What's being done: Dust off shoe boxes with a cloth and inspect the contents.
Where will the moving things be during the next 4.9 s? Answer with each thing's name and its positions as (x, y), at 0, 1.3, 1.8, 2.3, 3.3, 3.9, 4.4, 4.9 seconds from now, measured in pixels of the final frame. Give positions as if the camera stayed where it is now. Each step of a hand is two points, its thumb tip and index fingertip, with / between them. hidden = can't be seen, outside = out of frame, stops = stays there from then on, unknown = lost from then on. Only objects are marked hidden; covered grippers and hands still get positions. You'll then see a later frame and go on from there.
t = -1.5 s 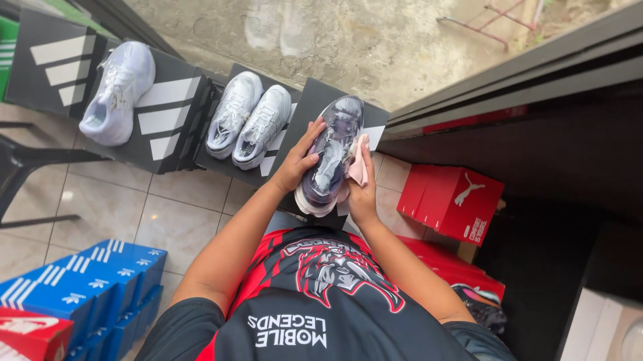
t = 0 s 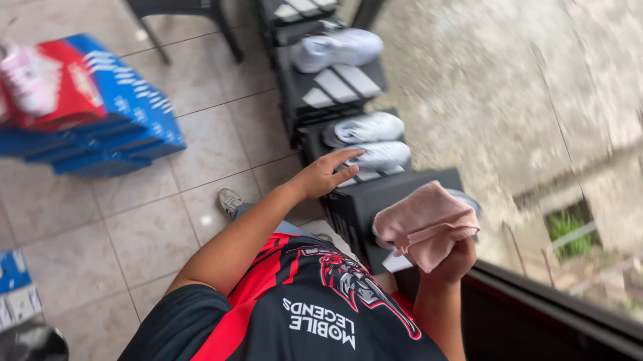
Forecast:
pink cloth: (426, 225) (52, 63) (53, 73) (69, 69) outside outside (58, 80) (60, 78)
red Nike shoe box: (62, 88) (64, 84) (47, 76) (55, 69) outside stops
pale pink sneaker with dark swoosh: (28, 78) (3, 61) outside (9, 42) outside outside stops
left hand: (357, 168)/(365, 152) (55, 115)/(54, 114) (45, 106)/(35, 103) (43, 91)/(39, 90) outside outside (66, 107)/(52, 96) (81, 116)/(67, 104)
right hand: (443, 230)/(428, 207) (48, 37)/(55, 50) (54, 56)/(60, 68) (59, 56)/(71, 64) outside outside (62, 98)/(56, 88) (67, 98)/(51, 83)

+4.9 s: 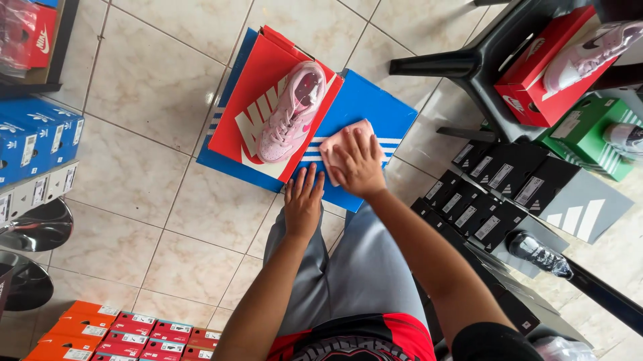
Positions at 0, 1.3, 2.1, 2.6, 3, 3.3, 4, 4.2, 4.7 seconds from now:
pink cloth: (347, 145) (382, 102) (334, 144) (325, 185) (322, 186) (320, 186) (317, 158) hidden hidden
blue Adidas shoe box: (367, 130) (345, 156) (359, 165) (377, 149) (367, 164) (375, 147) (367, 161) stops
left hand: (322, 190)/(325, 173) (341, 177)/(319, 183) (351, 189)/(335, 191) (359, 187)/(342, 190) (356, 184)/(328, 187) stops
right hand: (331, 170)/(333, 143) (377, 114)/(391, 84) (321, 149)/(320, 135) (333, 151)/(328, 161) (342, 127)/(329, 145) (318, 151)/(316, 173) (297, 166)/(314, 183) (307, 157)/(316, 176) (349, 125)/(337, 133)

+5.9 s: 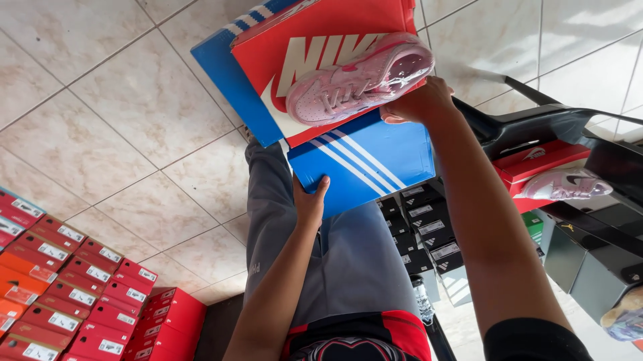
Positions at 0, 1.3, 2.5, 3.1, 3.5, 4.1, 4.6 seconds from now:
pink cloth: (392, 117) (322, 166) (408, 155) (415, 144) (417, 142) (415, 173) (426, 175)
blue Adidas shoe box: (362, 162) (373, 144) (351, 151) (362, 145) (362, 143) (366, 145) (364, 156)
left hand: (330, 176)/(302, 162) (271, 171)/(291, 156) (311, 153)/(295, 152) (330, 148)/(313, 151) (334, 143)/(314, 149) (331, 168)/(329, 142) (410, 43)/(446, 7)
right hand: (382, 97)/(393, 86) (320, 177)/(317, 154) (372, 163)/(398, 138) (408, 148)/(411, 121) (413, 149)/(419, 123) (423, 175)/(422, 166) (419, 170)/(438, 168)

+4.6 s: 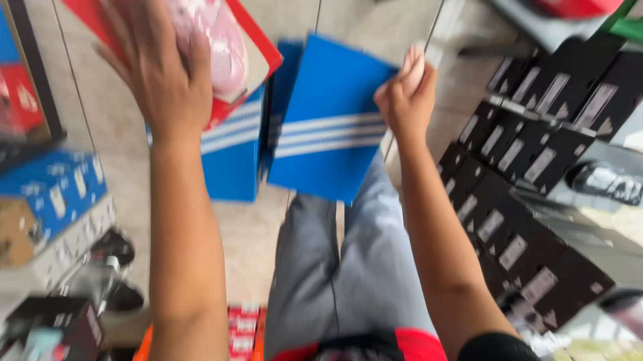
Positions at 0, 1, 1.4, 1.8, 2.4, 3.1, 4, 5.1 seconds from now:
pink cloth: (410, 70) (396, 50) (371, 128) (368, 145) (366, 143) (361, 161) (326, 188) (263, 179)
blue Adidas shoe box: (330, 120) (327, 102) (329, 107) (327, 102) (324, 95) (319, 99) (325, 116) (323, 119)
left hand: (197, 31)/outside (334, 131)/(327, 104) (318, 106)/(306, 78) (316, 104)/(302, 80) (315, 103)/(299, 79) (310, 106)/(296, 84) (311, 112)/(298, 92) (318, 114)/(298, 89)
right hand: (396, 75)/(416, 50) (379, 61)/(406, 31) (365, 123)/(384, 101) (356, 140)/(375, 116) (359, 140)/(373, 111) (356, 165)/(362, 143) (351, 190)/(331, 181) (313, 183)/(300, 195)

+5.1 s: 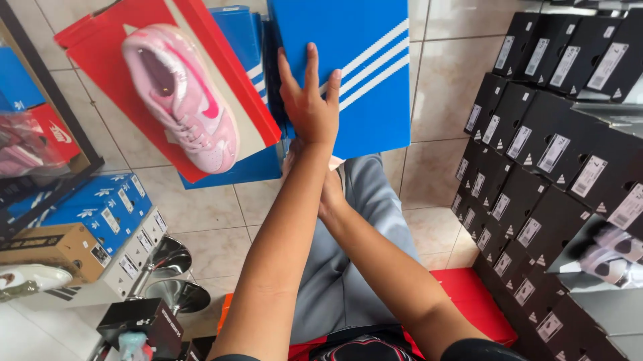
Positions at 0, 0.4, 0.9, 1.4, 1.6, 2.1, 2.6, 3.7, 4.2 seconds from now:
pink cloth: (297, 157) (378, 155) (308, 150) (302, 54) (315, 121) (310, 144) (487, 100) outside (489, 0)
blue Adidas shoe box: (347, 75) (356, 62) (358, 54) (374, 76) (371, 72) (359, 75) (386, 76) (396, 63) (382, 73)
left hand: (340, 72)/(313, 48) (333, 92)/(318, 64) (318, 148)/(295, 131) (307, 49)/(296, 25) (314, 110)/(308, 90) (312, 135)/(304, 118) (503, 125)/(496, 62) (551, 14)/outside (527, 21)/outside
right hand: (350, 150)/(339, 166) (375, 172)/(365, 159) (371, 72)/(427, 27) (384, 95)/(405, 71) (374, 90)/(398, 73) (371, 87)/(391, 69) (636, 123)/(541, 41) (553, 100)/(549, 21) (536, 109)/(545, 39)

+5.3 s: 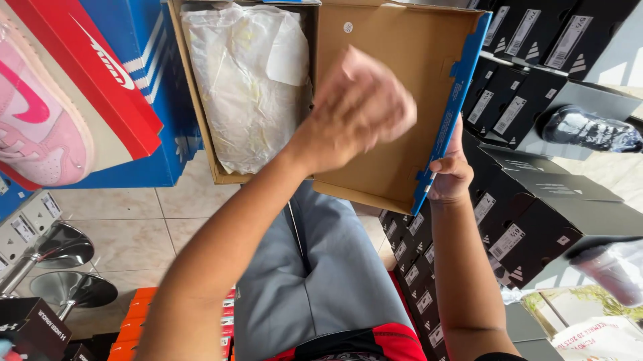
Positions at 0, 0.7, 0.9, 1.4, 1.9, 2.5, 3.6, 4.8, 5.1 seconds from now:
pink cloth: (370, 90) (400, 139) (400, 139) (402, 159) (354, 153) (193, 230) (212, 278) outside outside
blue Adidas shoe box: (296, 95) (295, 90) (295, 94) (296, 89) (289, 88) (256, 86) (321, 196) outside outside
left hand: (378, 135)/(396, 107) (410, 171)/(431, 151) (406, 160)/(426, 144) (401, 178)/(417, 170) (357, 162)/(365, 140) (193, 233)/(192, 224) (232, 281)/(259, 206) outside outside
right hand: (435, 171)/(447, 101) (430, 171)/(442, 110) (427, 173)/(444, 103) (431, 168)/(443, 100) (404, 172)/(448, 96) (190, 123)/(174, 72) (346, 261)/(340, 238) outside outside

